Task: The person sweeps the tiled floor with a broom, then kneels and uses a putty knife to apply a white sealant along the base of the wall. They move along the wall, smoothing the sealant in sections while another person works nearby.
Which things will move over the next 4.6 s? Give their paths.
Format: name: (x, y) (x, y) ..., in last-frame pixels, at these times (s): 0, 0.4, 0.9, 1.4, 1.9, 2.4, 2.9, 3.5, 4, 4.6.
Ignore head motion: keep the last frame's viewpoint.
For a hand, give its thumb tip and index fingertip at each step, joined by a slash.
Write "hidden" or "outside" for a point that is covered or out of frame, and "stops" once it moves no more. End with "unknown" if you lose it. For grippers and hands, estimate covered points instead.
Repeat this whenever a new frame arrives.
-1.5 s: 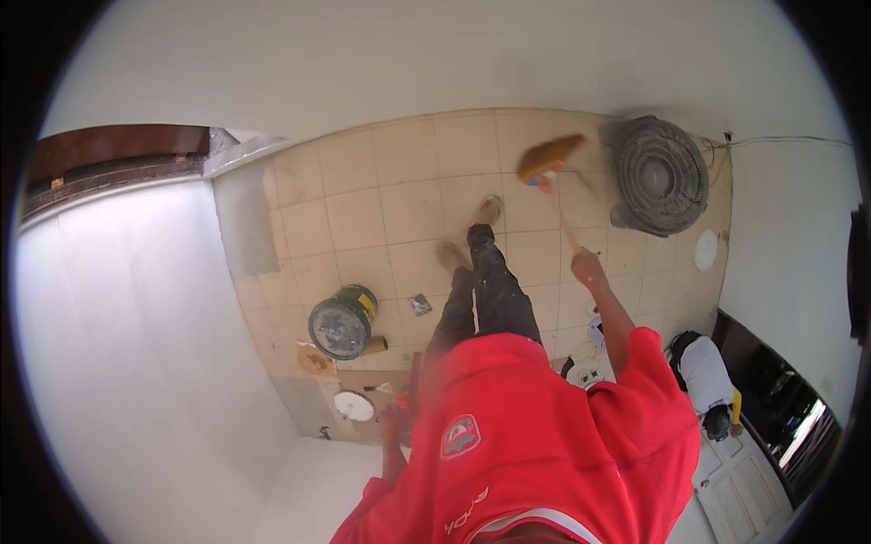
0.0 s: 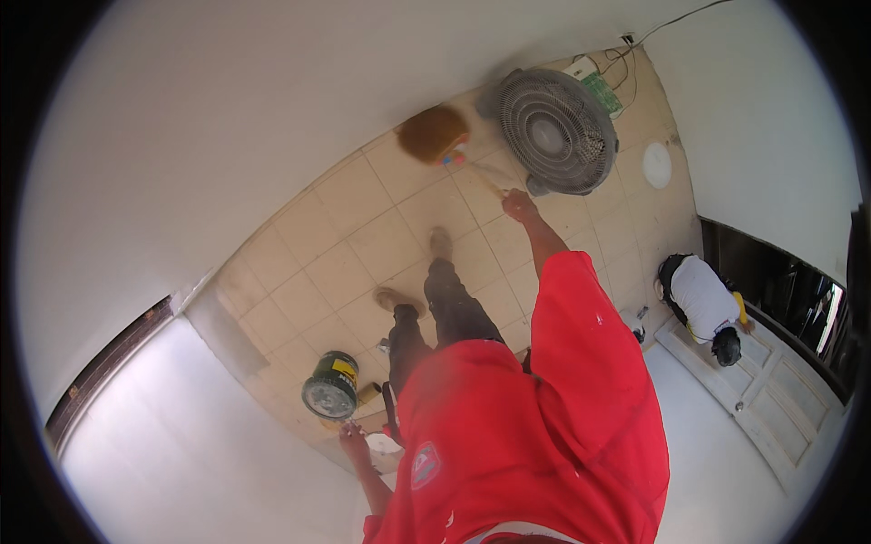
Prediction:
straw broom with wooden handle: (457, 158) (433, 159) (425, 195) (293, 344) (252, 371) (217, 356) (204, 350) (200, 359) (227, 308) (227, 310)
left hand: (351, 423)/(354, 421) (406, 430)/(404, 431) (411, 416)/(414, 415) (415, 430)/(417, 430) (370, 435)/(378, 433) (354, 438)/(360, 438) (301, 458)/(307, 458) (296, 454)/(302, 455) (281, 450)/(286, 450) (266, 453)/(271, 453)
right hand: (501, 205)/(505, 200) (508, 214)/(505, 208) (491, 238)/(493, 233) (371, 339)/(368, 331) (300, 359)/(305, 352) (253, 353)/(257, 345) (238, 365)/(243, 360) (233, 375)/(238, 374) (256, 348)/(262, 348) (266, 328)/(269, 325)

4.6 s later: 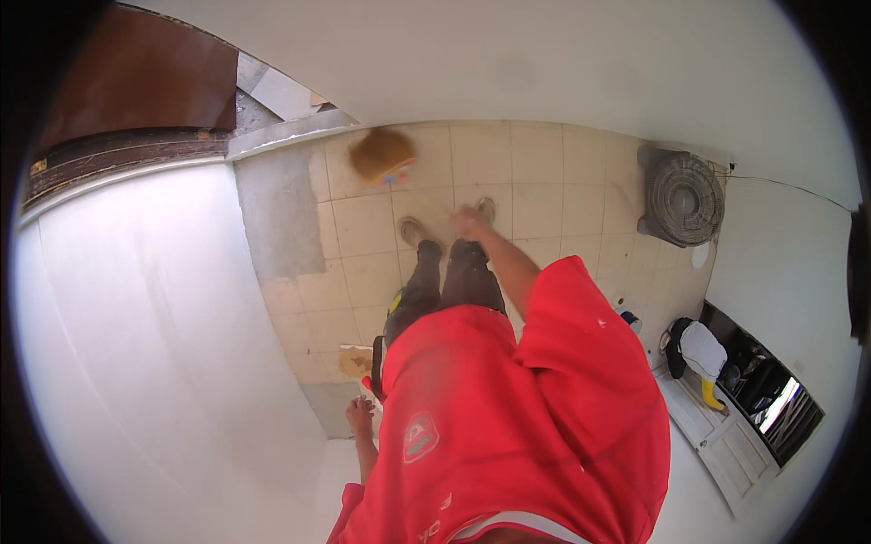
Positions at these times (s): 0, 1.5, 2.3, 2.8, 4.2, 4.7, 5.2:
straw broom with wooden handle: (400, 177) (429, 184) (473, 187) (479, 191) (654, 174) (666, 186) (700, 247)
left hand: (361, 392)/(364, 392) (361, 371)/(363, 373) (362, 378)/(363, 380) (369, 399)/(369, 402) (424, 273)/(421, 272) (543, 263)/(536, 264) (610, 168)/(604, 167)
right hand: (459, 225)/(462, 223) (503, 241)/(503, 240) (530, 267)/(531, 265) (515, 240)/(514, 239) (653, 237)/(652, 237) (667, 224)/(663, 224) (687, 286)/(684, 288)

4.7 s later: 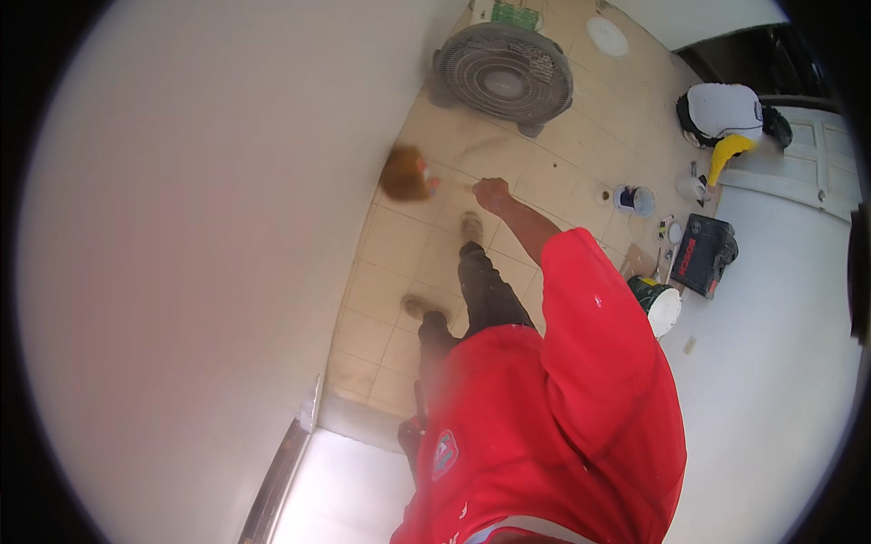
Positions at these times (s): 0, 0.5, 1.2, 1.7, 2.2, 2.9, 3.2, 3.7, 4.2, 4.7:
straw broom with wooden handle: (431, 182) (506, 206) (568, 345) (548, 418) (514, 486) (416, 490) (396, 495) (373, 501) (338, 500) (327, 477)
left hand: (414, 417)/(415, 417) (370, 305)/(370, 305) (472, 192)/(464, 187) (566, 339)/(563, 332) (584, 321)/(584, 314) (477, 455)/(476, 455) (407, 477)/(402, 482) (370, 501)/(374, 500) (332, 498)/(334, 496) (316, 475)/(319, 474)
right hand: (482, 200)/(483, 200) (557, 252)/(559, 250) (516, 381)/(516, 381) (512, 431)/(511, 428) (464, 458)/(458, 452) (404, 448)/(403, 450) (400, 466)/(399, 468) (361, 474)/(362, 470) (393, 394)/(397, 393) (351, 453)/(359, 451)

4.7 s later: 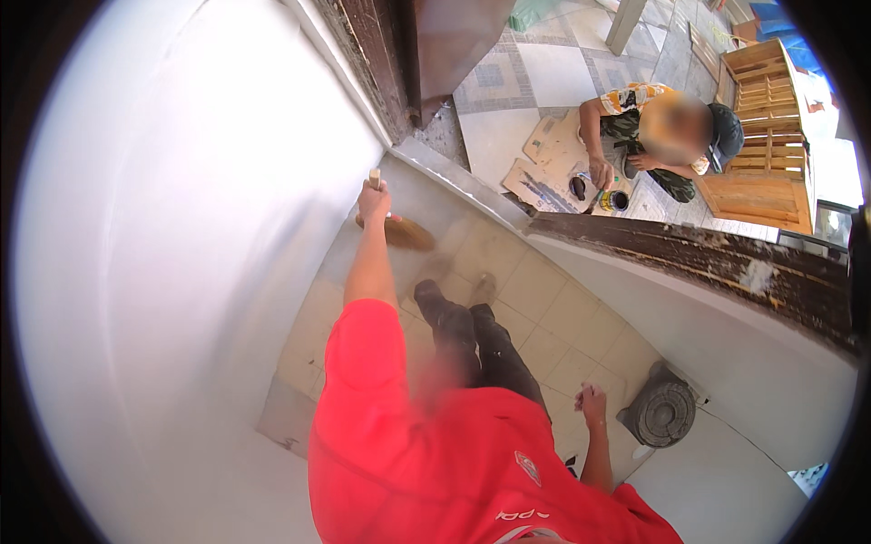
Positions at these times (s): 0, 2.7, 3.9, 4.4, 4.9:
left hand: (383, 183)/(375, 185) (597, 480)/(593, 478) (475, 510)/(476, 510) (470, 505)/(471, 509) (466, 504)/(470, 506)
right hand: (584, 384)/(579, 389) (481, 421)/(481, 420) (411, 490)/(406, 486) (390, 453)/(385, 452) (395, 448)/(392, 444)

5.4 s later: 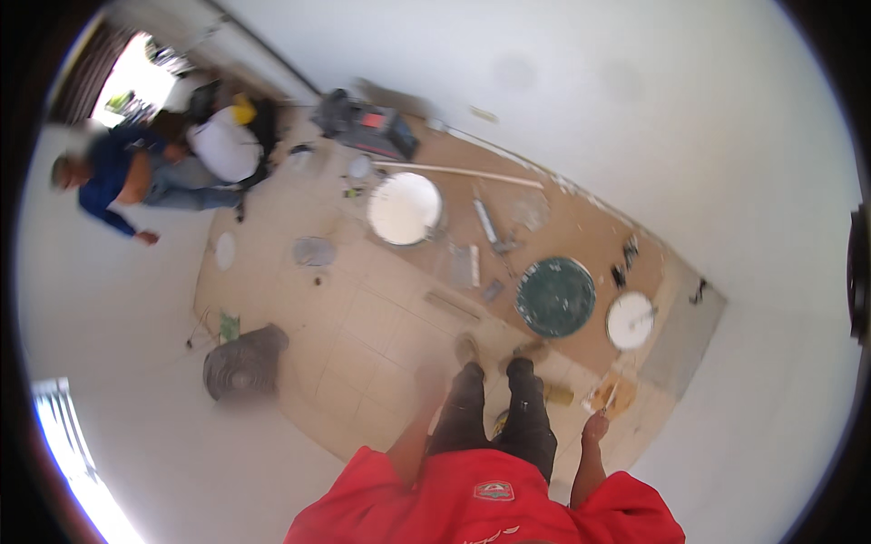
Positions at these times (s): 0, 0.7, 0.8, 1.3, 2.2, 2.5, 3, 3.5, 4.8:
putty knife with black handle: (608, 403) (519, 261) (484, 274) (413, 274) (368, 279) (323, 319) (296, 381) (303, 391) (419, 485)
left hand: (444, 375)/(427, 366) (378, 457)/(382, 464) (371, 461)/(375, 463) (424, 495)/(432, 492) (460, 475)/(466, 470) (495, 445)/(497, 448) (461, 443)/(467, 440) (420, 451)/(425, 444) (426, 492)/(432, 490)
right hand: (598, 408)/(600, 414) (513, 296)/(517, 297) (475, 304)/(481, 304) (412, 294)/(421, 299) (354, 285)/(364, 282) (308, 331)/(311, 332) (285, 399)/(282, 395) (297, 407)/(295, 405) (419, 496)/(418, 496)

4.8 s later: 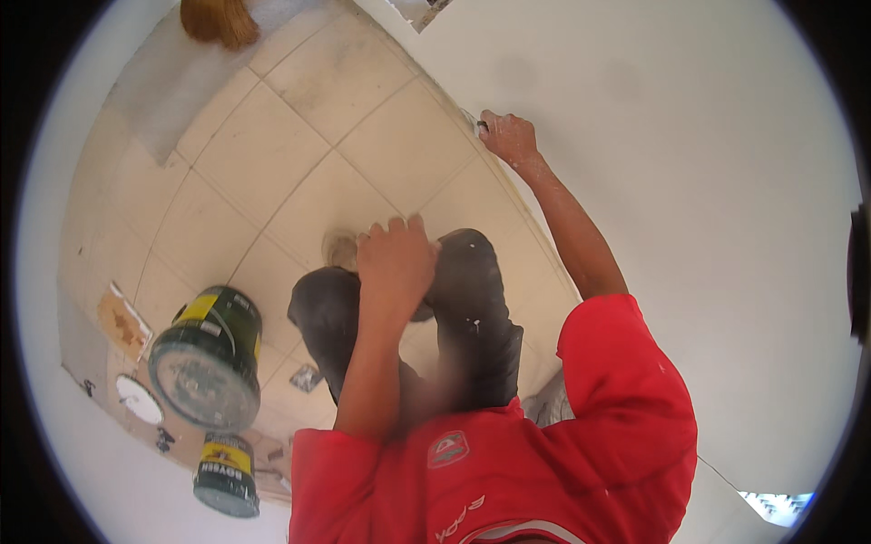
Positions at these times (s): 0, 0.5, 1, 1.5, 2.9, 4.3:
putty knife with black handle: (476, 124) (457, 102) (453, 97) (439, 91) (430, 79) (417, 70)
left hand: (428, 241)/(411, 222) (451, 241)/(442, 204) (464, 287)/(462, 254) (465, 299)/(468, 266) (471, 296)/(473, 264) (468, 306)/(471, 271)
right hand: (484, 127)/(489, 125) (462, 110)/(467, 107) (460, 105)/(466, 102) (446, 100)/(453, 96) (438, 83)/(445, 83) (426, 73)/(434, 70)

